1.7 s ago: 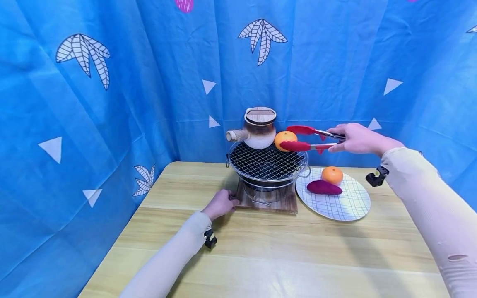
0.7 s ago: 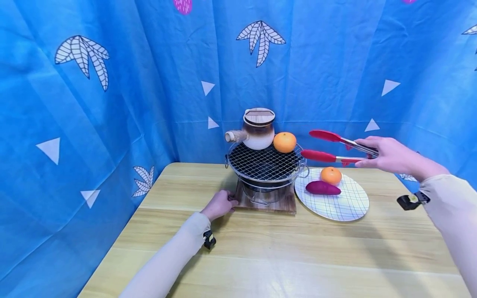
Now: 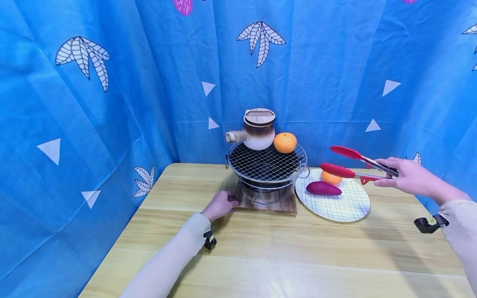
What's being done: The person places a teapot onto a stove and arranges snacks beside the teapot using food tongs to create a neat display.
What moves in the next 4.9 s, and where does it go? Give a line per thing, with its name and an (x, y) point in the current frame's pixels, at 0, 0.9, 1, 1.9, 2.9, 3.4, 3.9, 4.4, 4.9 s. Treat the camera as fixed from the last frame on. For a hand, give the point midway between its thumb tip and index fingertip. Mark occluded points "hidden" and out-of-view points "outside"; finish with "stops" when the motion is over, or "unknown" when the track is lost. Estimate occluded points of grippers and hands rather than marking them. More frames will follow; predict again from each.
red-tipped metal food tongs: (359, 167) (360, 178) (359, 178) (356, 181) (356, 180) (357, 173) (355, 166) (355, 159) (349, 156)
orange mandarin: (332, 177) (332, 177) (332, 177) (332, 177) (331, 174) (329, 166) (325, 160) (323, 152) (315, 149)
right hand: (372, 173) (368, 185) (368, 185) (363, 189) (366, 187) (370, 179) (369, 173) (371, 167) (363, 163)

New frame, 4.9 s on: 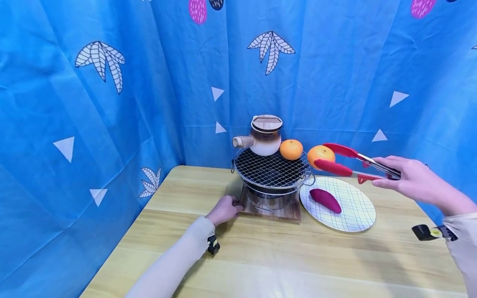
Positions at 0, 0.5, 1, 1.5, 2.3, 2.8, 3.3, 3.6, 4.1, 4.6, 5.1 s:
red-tipped metal food tongs: (356, 166) (335, 162) (313, 164) (300, 166) (295, 167) (302, 166) (323, 169) (336, 171) (350, 176) (357, 185) (357, 193)
orange mandarin: (321, 157) (301, 156) (280, 161) (268, 163) (264, 163) stops
right hand: (370, 173) (348, 168) (324, 169) (311, 169) (307, 171) (314, 172) (336, 176) (349, 178) (364, 185) (371, 193) (370, 199)

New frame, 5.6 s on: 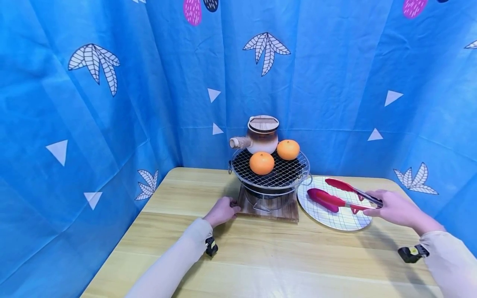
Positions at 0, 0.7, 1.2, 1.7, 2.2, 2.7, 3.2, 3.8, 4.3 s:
red-tipped metal food tongs: (350, 198) (348, 203) (349, 204) (349, 204) (353, 200) (359, 194) (364, 185) (362, 177) (348, 169)
purple sweet potato: (323, 199) (323, 199) (322, 198) (323, 198) (324, 194) (329, 188) (331, 179) (328, 171) (314, 163)
right hand: (362, 205) (359, 209) (360, 211) (360, 210) (365, 206) (373, 200) (379, 193) (378, 183) (363, 175)

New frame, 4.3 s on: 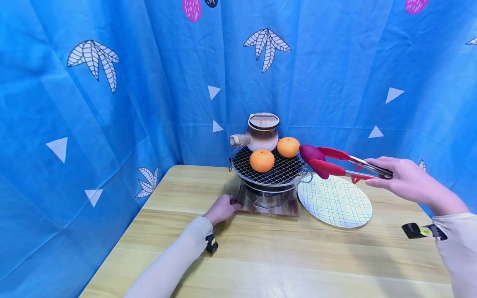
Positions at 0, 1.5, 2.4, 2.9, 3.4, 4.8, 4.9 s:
red-tipped metal food tongs: (349, 166) (317, 163) (333, 163) (344, 167) (359, 176) (376, 194) (376, 195)
purple sweet potato: (315, 161) (286, 161) stops
right hand: (363, 172) (330, 169) (346, 170) (357, 174) (372, 184) (387, 203) (388, 205)

